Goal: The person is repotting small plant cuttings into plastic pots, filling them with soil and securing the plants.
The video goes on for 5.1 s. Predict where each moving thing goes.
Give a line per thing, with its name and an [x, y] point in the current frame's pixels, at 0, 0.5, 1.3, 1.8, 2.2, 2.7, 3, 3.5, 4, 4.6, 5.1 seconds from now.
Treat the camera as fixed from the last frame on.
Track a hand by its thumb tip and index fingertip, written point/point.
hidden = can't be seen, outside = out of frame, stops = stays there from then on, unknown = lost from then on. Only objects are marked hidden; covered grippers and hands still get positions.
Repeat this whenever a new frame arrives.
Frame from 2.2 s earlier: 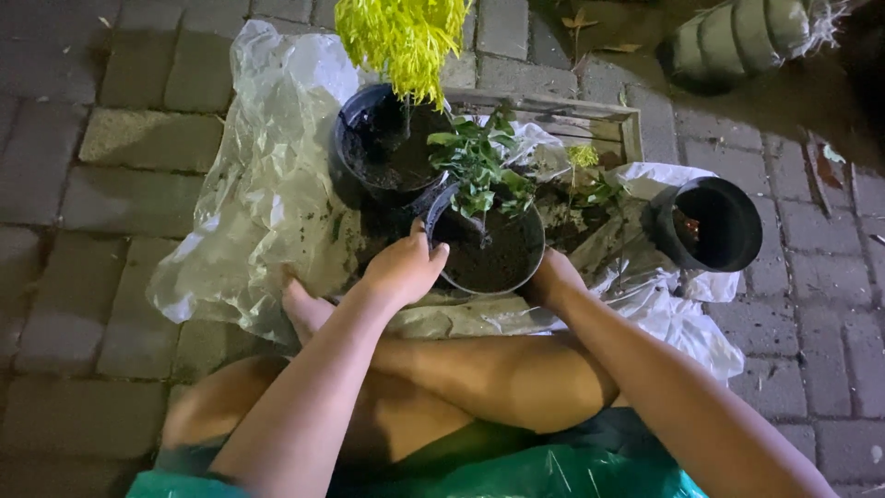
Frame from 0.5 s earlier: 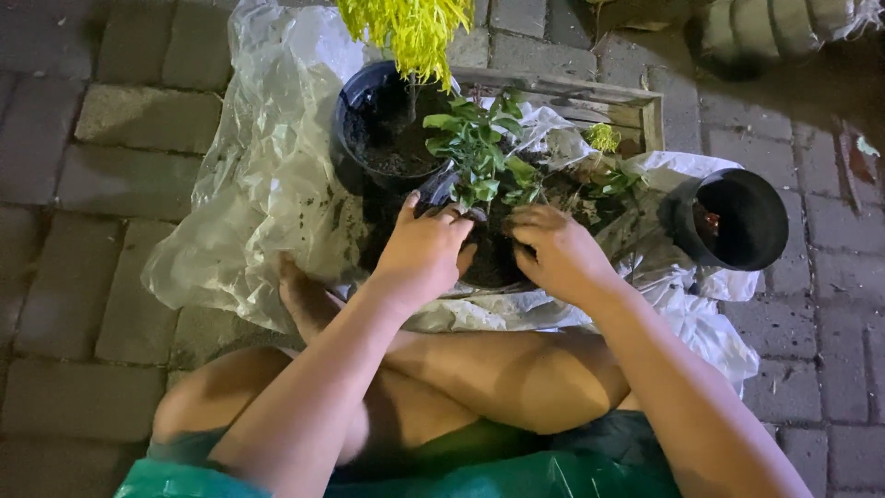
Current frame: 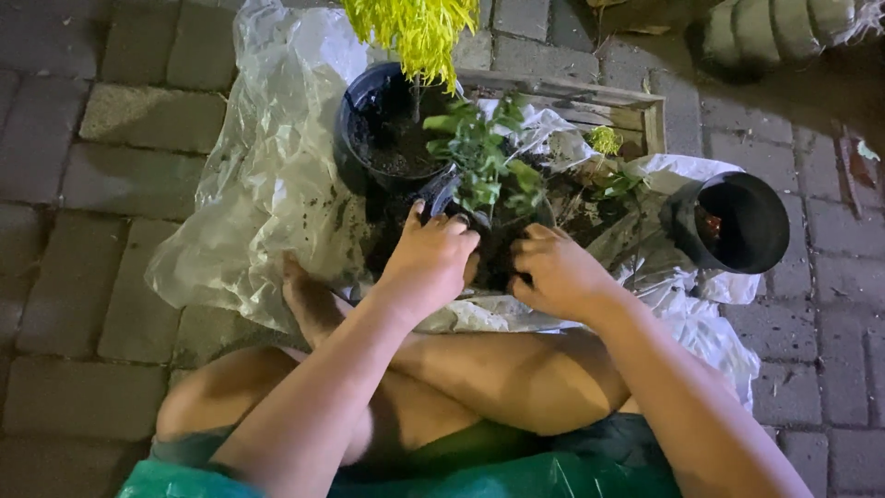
small yellow-green plant cutting: [604, 141] [604, 141] [607, 130] [615, 138] [705, 42] [609, 167] [603, 164] [572, 164] [571, 161] [579, 189] [556, 167]
left hand: [471, 259]/[463, 251] [473, 266]/[460, 259] [468, 259]/[458, 241] [479, 266]/[462, 230] [485, 260]/[470, 219] [487, 263]/[482, 236] [492, 264]/[481, 238] [494, 264]/[482, 239] [501, 260]/[490, 236] [496, 254]/[483, 226] [485, 252]/[479, 240]
right hand: [511, 276]/[522, 273] [504, 274]/[513, 273] [591, 216]/[614, 221] [598, 228]/[610, 219] [600, 178]/[596, 181] [522, 213]/[536, 193] [521, 211]/[541, 196] [522, 210]/[538, 194] [521, 208]/[533, 191] [526, 211]/[533, 191] [519, 208]/[522, 197]

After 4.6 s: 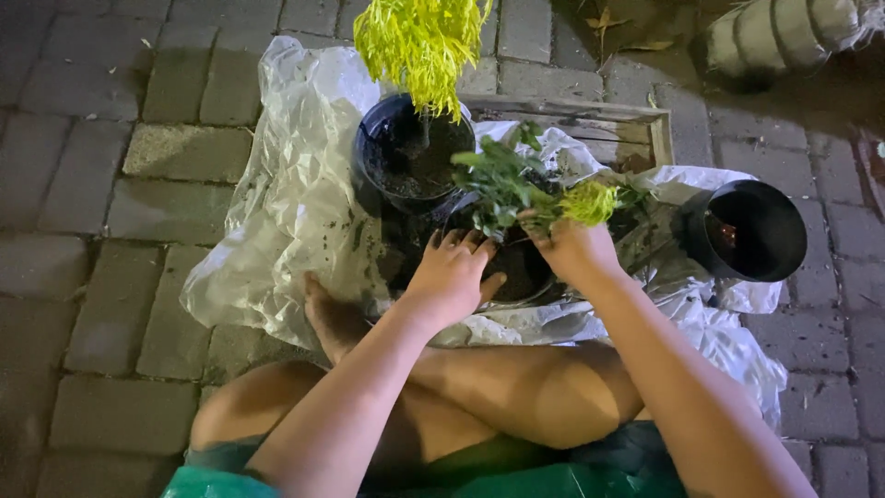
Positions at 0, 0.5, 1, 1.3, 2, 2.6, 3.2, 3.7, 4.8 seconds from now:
dark plastic pot with green leafy plant: [509, 253] [506, 253] [504, 251] [503, 251] [518, 222] [507, 208] [507, 211] [503, 206] [512, 232]
small yellow-green plant cutting: [589, 203] [566, 182] [571, 202] [584, 207] [638, 165] [644, 154] [638, 155] [630, 145] [618, 182]
left hand: [508, 270]/[495, 243] [498, 268]/[492, 257] [493, 273]/[480, 245] [458, 254]/[427, 231] [463, 242]/[447, 221] [451, 237]/[435, 197] [454, 238]/[440, 202] [450, 232]/[433, 199] [472, 255]/[453, 229]
right hand: [537, 226]/[545, 207] [531, 224]/[533, 213] [531, 238]/[552, 237] [586, 241]/[605, 244] [517, 303]/[534, 284] [551, 302]/[563, 295] [500, 310]/[505, 295] [526, 305]/[528, 295] [542, 256]/[532, 235]

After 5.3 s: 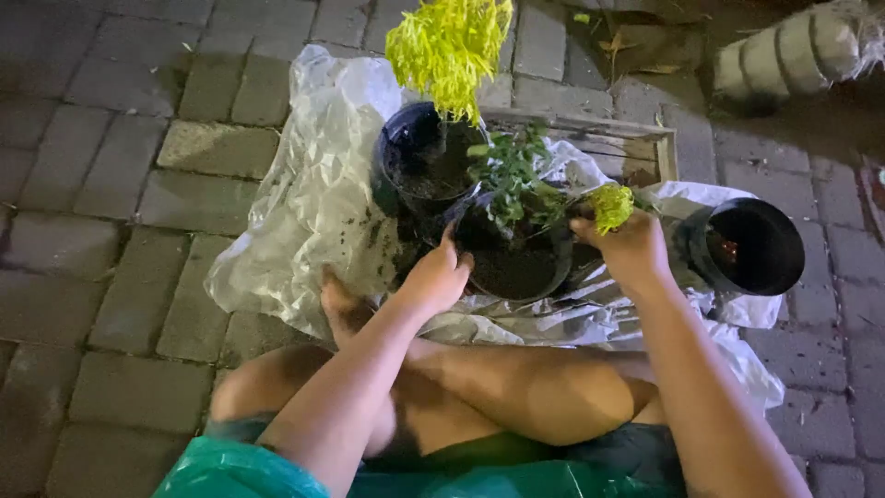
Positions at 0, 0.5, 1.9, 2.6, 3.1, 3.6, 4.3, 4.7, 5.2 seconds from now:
small yellow-green plant cutting: [610, 208] [593, 151] [616, 166] stops
left hand: [468, 257]/[452, 231] [467, 256]/[451, 224] [519, 300]/[488, 248] [506, 310]/[498, 228] [494, 304]/[496, 235] [493, 305]/[498, 236] [504, 300]/[506, 263] [499, 294]/[504, 269] [504, 304]/[508, 270]
right hand: [574, 223]/[589, 217] [563, 239]/[556, 232] [609, 246]/[601, 246] [538, 293]/[544, 282] [582, 265]/[585, 243] [549, 248]/[540, 239] [539, 280]/[547, 280] [539, 283]/[545, 281] [539, 265]/[541, 257]

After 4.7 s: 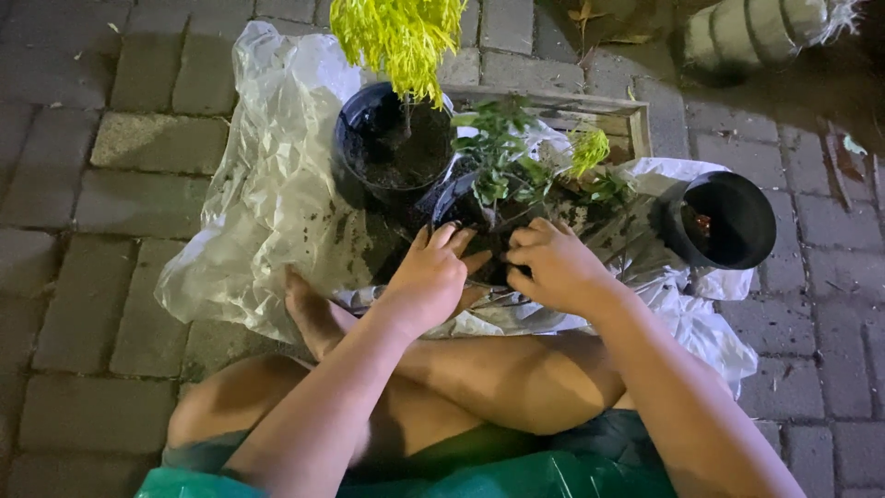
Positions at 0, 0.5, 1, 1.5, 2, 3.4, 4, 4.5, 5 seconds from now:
left hand: [475, 286]/[478, 260] [480, 296]/[482, 261] [473, 297]/[469, 258] [464, 286]/[479, 237] [454, 270]/[470, 235] [446, 252]/[426, 228] stops
right hand: [514, 273]/[520, 271] [512, 256]/[514, 247] [509, 255]/[512, 236] [506, 256]/[500, 234] [506, 251]/[507, 227] [602, 231]/[597, 202] [610, 227]/[612, 229] [579, 219]/[601, 226] [596, 227]/[606, 217]

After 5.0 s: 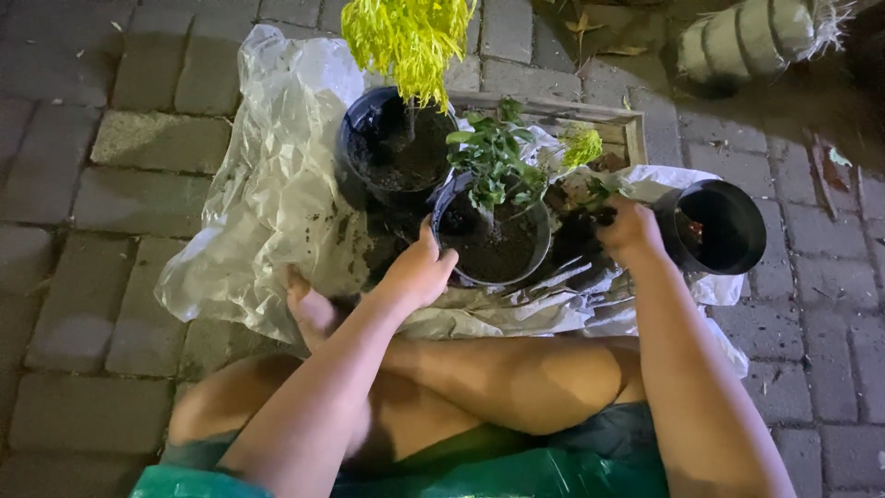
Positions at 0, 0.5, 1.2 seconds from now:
left hand: [449, 254]/[427, 223] [451, 236]/[435, 199] [494, 262]/[485, 232]
right hand: [595, 232]/[604, 222] [547, 210]/[555, 206] [515, 255]/[510, 228]

